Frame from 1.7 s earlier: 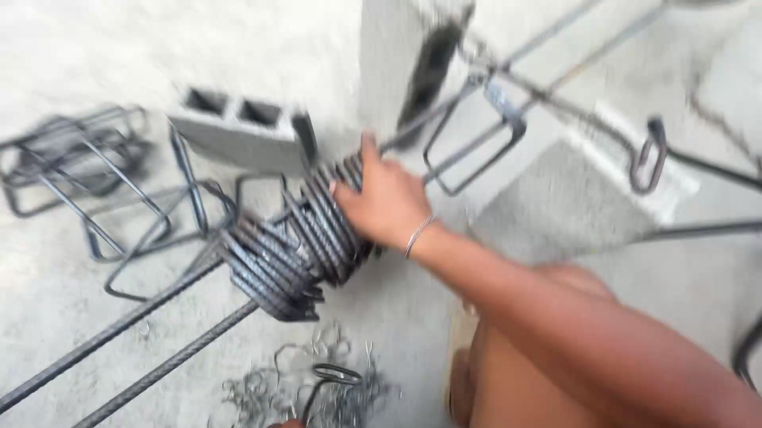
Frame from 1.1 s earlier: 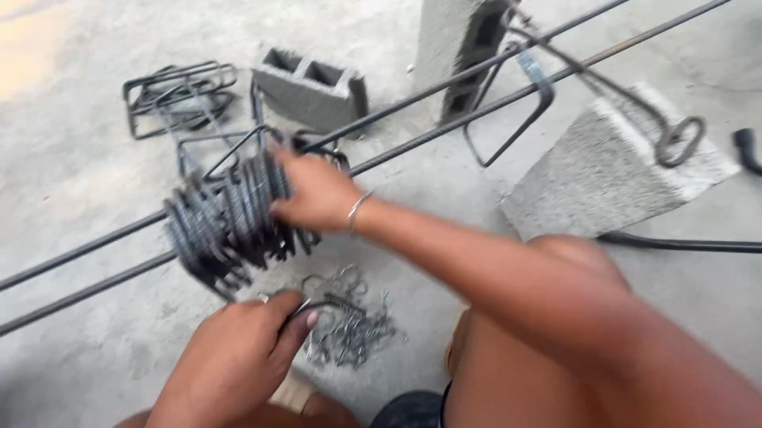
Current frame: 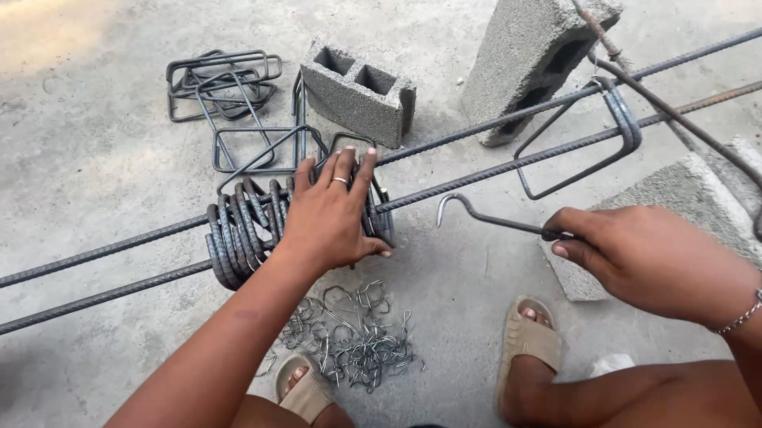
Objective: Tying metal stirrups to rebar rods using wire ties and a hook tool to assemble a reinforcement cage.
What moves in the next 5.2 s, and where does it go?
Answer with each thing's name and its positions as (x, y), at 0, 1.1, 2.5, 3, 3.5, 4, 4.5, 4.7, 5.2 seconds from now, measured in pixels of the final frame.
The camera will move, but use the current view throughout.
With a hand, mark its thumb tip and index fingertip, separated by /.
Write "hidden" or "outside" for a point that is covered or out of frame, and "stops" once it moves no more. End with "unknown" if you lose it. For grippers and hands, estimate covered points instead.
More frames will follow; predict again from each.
dark steel tying hook: (518, 225) (493, 207) (539, 203) (510, 246) (523, 237) (527, 234) (527, 223) (526, 224) (506, 257)
large bunch of rebar stirrups: (292, 226) (309, 223) (334, 209) stops
left hand: (393, 250)/(369, 147) (252, 234)/(193, 187) outside (260, 209)/(224, 174) (157, 234)/(133, 205) outside outside outside (271, 202)/(245, 164)
right hand: (562, 252)/(569, 246) (544, 226)/(529, 213) (580, 227)/(561, 215) (561, 260)/(536, 244) (566, 248)/(542, 230) (563, 247)/(544, 231) (561, 235)/(545, 223) (560, 238)/(545, 225) (549, 267)/(519, 249)

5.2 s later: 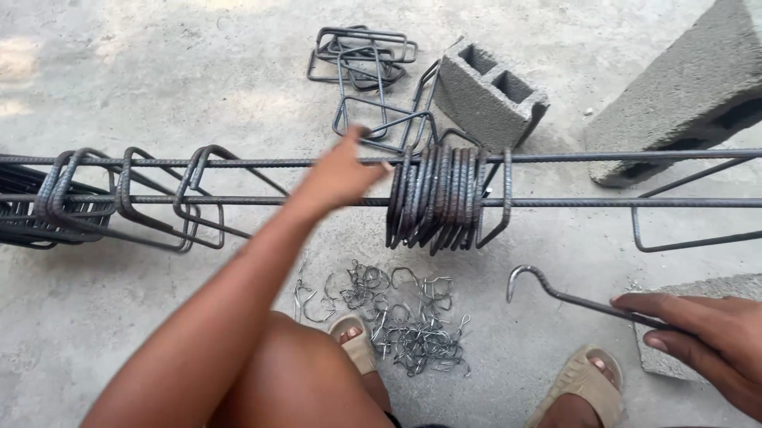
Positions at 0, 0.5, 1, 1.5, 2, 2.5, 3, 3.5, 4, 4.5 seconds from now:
dark steel tying hook: (601, 308) (565, 320) (563, 313) (559, 331) (561, 331) (561, 335) (584, 362) (600, 388) (613, 398) (613, 401)
large bunch of rebar stirrups: (437, 199) (434, 194) (453, 204) (444, 206) (392, 199) (264, 203) stops
small bunch of rebar stirrups: hidden hidden hidden hidden (466, 207) (466, 207) (464, 211) (550, 211) (644, 197) (526, 186)
rectangular rebar stirrup: (498, 200) (498, 200) (498, 200) (498, 200) (498, 200) (498, 200) (495, 207) (610, 207) (674, 202) (649, 191)
left hand: (383, 172)/(368, 131) (420, 175)/(389, 129) (209, 138)/(179, 104) (458, 184)/(429, 135) (398, 172)/(379, 133) (278, 111)/(274, 81) (473, 189)/(459, 146) (593, 152)/(574, 129) (658, 155)/(638, 127) (514, 160)/(523, 128)
right hand: (654, 337)/(621, 305) (609, 347)/(586, 313) (611, 336)/(583, 304) (605, 358)/(578, 325) (609, 359)/(580, 325) (620, 371)/(586, 323) (654, 400)/(613, 350) outside/(624, 372) outside/(637, 378) outside/(644, 420)

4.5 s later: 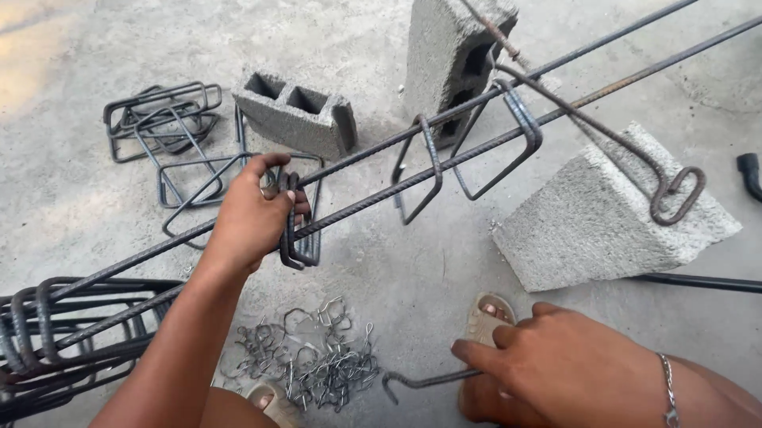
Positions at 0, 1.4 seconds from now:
dark steel tying hook: (446, 378) (441, 128)
small bunch of rebar stirrups: (295, 222) (261, 212)
rectangular rebar stirrup: (418, 170) (449, 163)
left hand: (289, 194)/(289, 158) (301, 243)/(312, 226)
right hand: (483, 403)/(476, 380) (482, 147)/(475, 124)

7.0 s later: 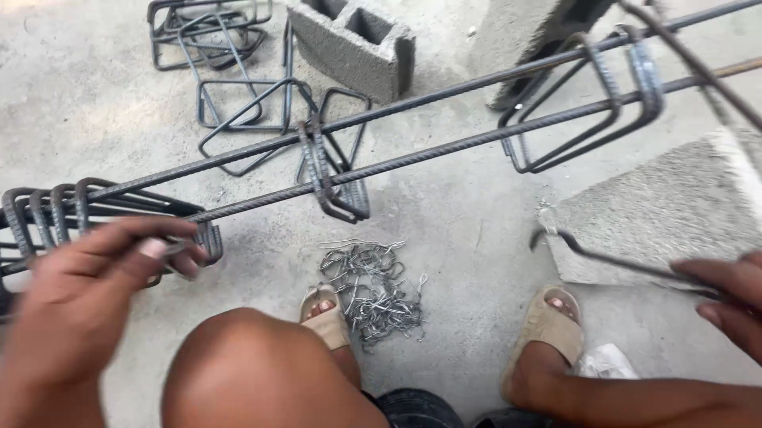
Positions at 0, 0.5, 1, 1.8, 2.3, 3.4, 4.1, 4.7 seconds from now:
dark steel tying hook: (631, 266) outside (674, 178) (682, 100) (675, 105) outside (697, 32) (721, 60)
long rusty tying hook: (702, 71) (702, 71) (702, 71) (702, 71) (702, 71) (702, 71) (702, 71) outside
bent piece of tie wire: (176, 250) (522, 82) (523, 140) (568, 178) (549, 176) (571, 186) (563, 179) (566, 163)
left hand: (167, 248)/(194, 227) (516, 59)/(566, 41) (530, 112)/(548, 113) (585, 102)/(646, 149) (555, 104)/(590, 170) (599, 128)/(610, 186) (587, 177)/(585, 201) (592, 149)/(571, 167)
right hand: (703, 308)/(682, 264) outside (751, 230)/(707, 174) (729, 131)/(713, 97) (709, 132)/(713, 109) outside (714, 72)/(714, 42) (745, 174)/(740, 155)

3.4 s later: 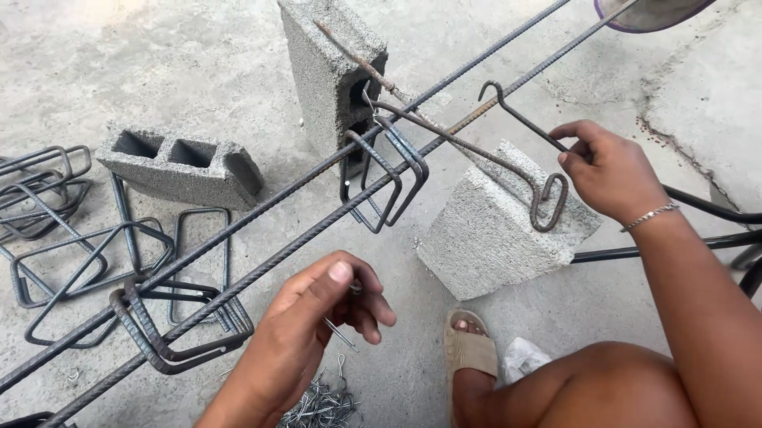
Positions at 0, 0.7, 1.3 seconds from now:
dark steel tying hook: (536, 128) (436, 113) (460, 127)
bent piece of tie wire: (343, 311) (351, 292) (344, 282)
left hand: (340, 260)/(379, 292) (366, 286)/(379, 300) (354, 268)/(354, 279)
right hand: (565, 159)/(556, 138) (457, 139)/(449, 117) (513, 202)/(506, 186)

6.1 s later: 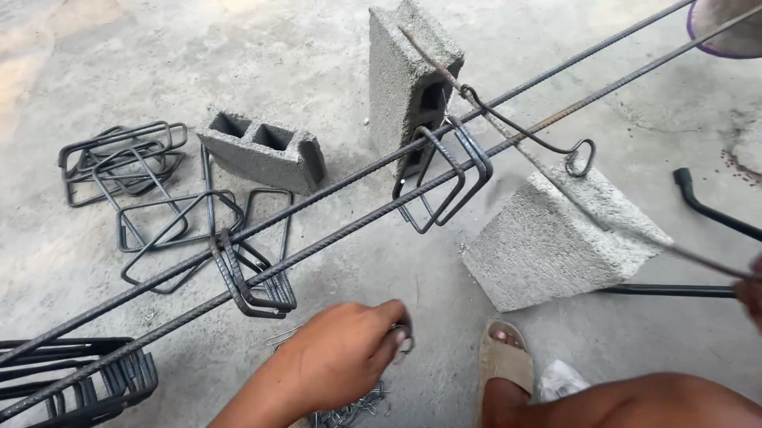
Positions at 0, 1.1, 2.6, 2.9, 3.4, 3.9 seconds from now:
dark steel tying hook: (524, 131) (524, 131) (524, 131) (524, 131) (420, 229) (418, 275)
long rusty tying hook: (697, 258) (554, 135) (656, 204) stops
bent piece of tie wire: (402, 336) (429, 329) (414, 254) (370, 269) (379, 258) (399, 246)
left hand: (397, 334)/(395, 342) (423, 328)/(442, 311) (390, 267)/(411, 248) (358, 280)/(378, 268) (370, 265)/(388, 253) (373, 257)/(390, 239)
right hand: (751, 260)/(739, 272) (624, 176)/(629, 155) (431, 273)/(427, 263) (413, 282)/(417, 250) (413, 285)/(416, 263) (427, 317)/(424, 302)

